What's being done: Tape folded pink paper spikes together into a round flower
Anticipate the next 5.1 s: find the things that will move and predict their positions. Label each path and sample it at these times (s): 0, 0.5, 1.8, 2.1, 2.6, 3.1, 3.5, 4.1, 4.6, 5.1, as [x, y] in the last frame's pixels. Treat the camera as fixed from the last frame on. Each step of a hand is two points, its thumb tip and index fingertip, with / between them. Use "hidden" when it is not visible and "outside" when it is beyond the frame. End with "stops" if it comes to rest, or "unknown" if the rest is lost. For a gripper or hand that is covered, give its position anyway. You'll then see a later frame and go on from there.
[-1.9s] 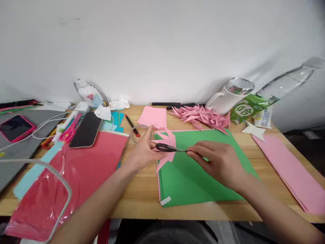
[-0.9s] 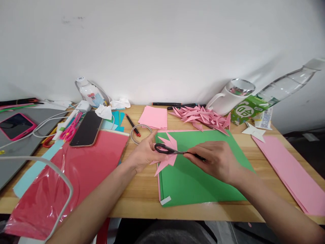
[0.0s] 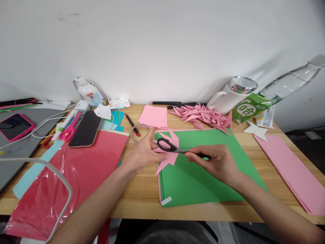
black-handled scissors: [182, 151] [182, 154] [181, 158] [181, 157] [214, 142] [218, 144] stops
fan of pink paper spikes: [168, 151] [168, 152] [170, 154] [171, 153] [168, 148] [169, 137] [164, 131] [163, 135] [166, 139] [166, 137]
left hand: [172, 157]/[156, 128] [174, 159]/[159, 129] [174, 166]/[159, 131] [173, 165]/[158, 131] [172, 157]/[152, 127] [166, 141]/[146, 119] [165, 140]/[140, 120] [168, 142]/[157, 128] [165, 142]/[152, 127] [165, 139]/[152, 124]
right hand: [187, 155]/[189, 161] [189, 156]/[191, 161] [188, 159]/[195, 162] [189, 159]/[189, 160] [218, 146]/[216, 140] [181, 144]/[176, 142] [172, 136]/[175, 137] [167, 141]/[168, 144] [163, 145]/[164, 148] [163, 145]/[164, 147]

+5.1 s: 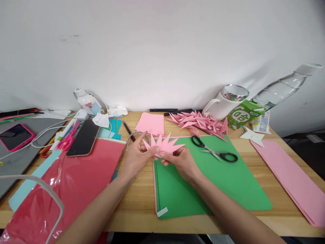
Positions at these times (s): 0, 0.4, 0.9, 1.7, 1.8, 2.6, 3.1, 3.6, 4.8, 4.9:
fan of pink paper spikes: [162, 146] [160, 145] [157, 144] [151, 145] [151, 145] [155, 144] [157, 147] [156, 147] [155, 142] [155, 141]
left hand: [160, 148]/[148, 132] [158, 145]/[144, 132] [161, 149]/[150, 133] [161, 149]/[151, 138] [161, 149]/[151, 139] [161, 150]/[148, 133] [159, 148]/[146, 131] [159, 148]/[145, 130] [156, 145]/[152, 137] [156, 147]/[153, 138]
right hand: [158, 154]/[160, 156] [160, 153]/[160, 150] [160, 154]/[162, 153] [162, 152]/[165, 152] [162, 152]/[165, 153] [162, 150]/[165, 145] [163, 150]/[165, 148] [171, 143]/[166, 142] [187, 134]/[185, 141] [183, 137]/[183, 143]

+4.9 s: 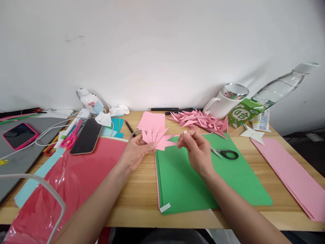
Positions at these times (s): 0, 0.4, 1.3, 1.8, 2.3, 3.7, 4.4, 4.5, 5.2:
fan of pink paper spikes: [157, 139] [151, 138] [156, 140] [156, 140] [157, 140] [155, 138] [158, 139] [158, 140] [164, 169]
small white tape strip: [185, 132] [179, 136] [163, 151] [164, 151] [164, 151] [164, 145] [167, 149] hidden hidden
left hand: [159, 144]/[155, 136] [159, 144]/[152, 133] [162, 148]/[146, 128] [162, 149]/[146, 128] [164, 150]/[148, 128] [163, 144]/[157, 136] [167, 147]/[159, 133] [165, 147]/[153, 128] [165, 164]/[170, 148]
right hand: [186, 134]/[185, 140] [180, 140]/[180, 143] [169, 152]/[170, 156] [169, 153]/[171, 157] [169, 152]/[172, 157] [169, 144]/[170, 148] [169, 146]/[167, 148] [170, 147]/[168, 146] [177, 154]/[176, 155]

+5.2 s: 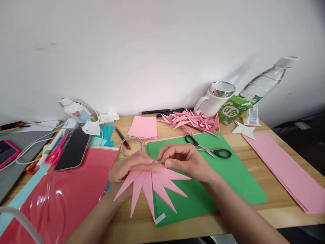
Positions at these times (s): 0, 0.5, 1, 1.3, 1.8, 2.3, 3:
fan of pink paper spikes: [150, 184] [152, 184] [153, 184] [153, 183] [155, 182] [158, 183] [147, 150]
left hand: [151, 178]/[154, 161] [155, 177]/[161, 168] [151, 176]/[161, 170] [151, 177]/[162, 169] [153, 175]/[165, 168] [153, 175]/[164, 164] [157, 156]/[153, 148]
right hand: [165, 165]/[164, 165] [164, 165]/[165, 167] [164, 165]/[164, 165] [163, 165]/[162, 164] [162, 165]/[162, 162] [160, 165]/[165, 163] [155, 160]/[156, 159]

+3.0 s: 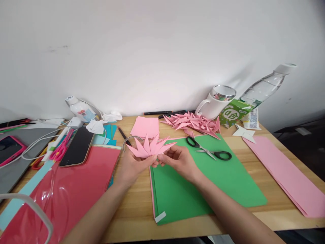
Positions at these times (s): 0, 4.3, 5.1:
fan of pink paper spikes: [150, 148] [143, 143] [139, 143]
small white tape strip: hidden [152, 167] [150, 227]
left hand: [159, 155]/[155, 147] [150, 150]/[140, 141] [147, 147]/[138, 142]
right hand: [157, 158]/[158, 158] [151, 164]/[156, 168] [211, 131]/[212, 121]

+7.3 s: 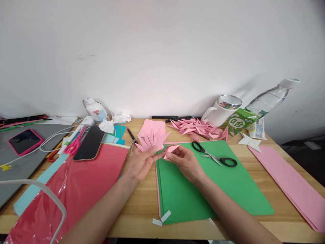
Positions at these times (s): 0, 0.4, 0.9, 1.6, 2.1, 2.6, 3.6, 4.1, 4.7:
fan of pink paper spikes: [151, 142] [151, 143] [153, 144] [154, 145] [154, 146] [154, 146] [155, 147] stops
left hand: [161, 147]/[153, 137] [160, 147]/[154, 142] [162, 149]/[153, 140] [162, 149]/[154, 138] [164, 151]/[154, 139] [163, 149]/[154, 139] [164, 150]/[155, 142] [165, 152]/[156, 142] [168, 154]/[158, 142]
right hand: [168, 154]/[168, 151] [168, 152]/[168, 151] [170, 150]/[168, 149] [170, 150]/[170, 150] [169, 150]/[169, 149] [168, 151]/[170, 150] [168, 150]/[172, 151] [165, 155]/[174, 153] [165, 156]/[173, 155]

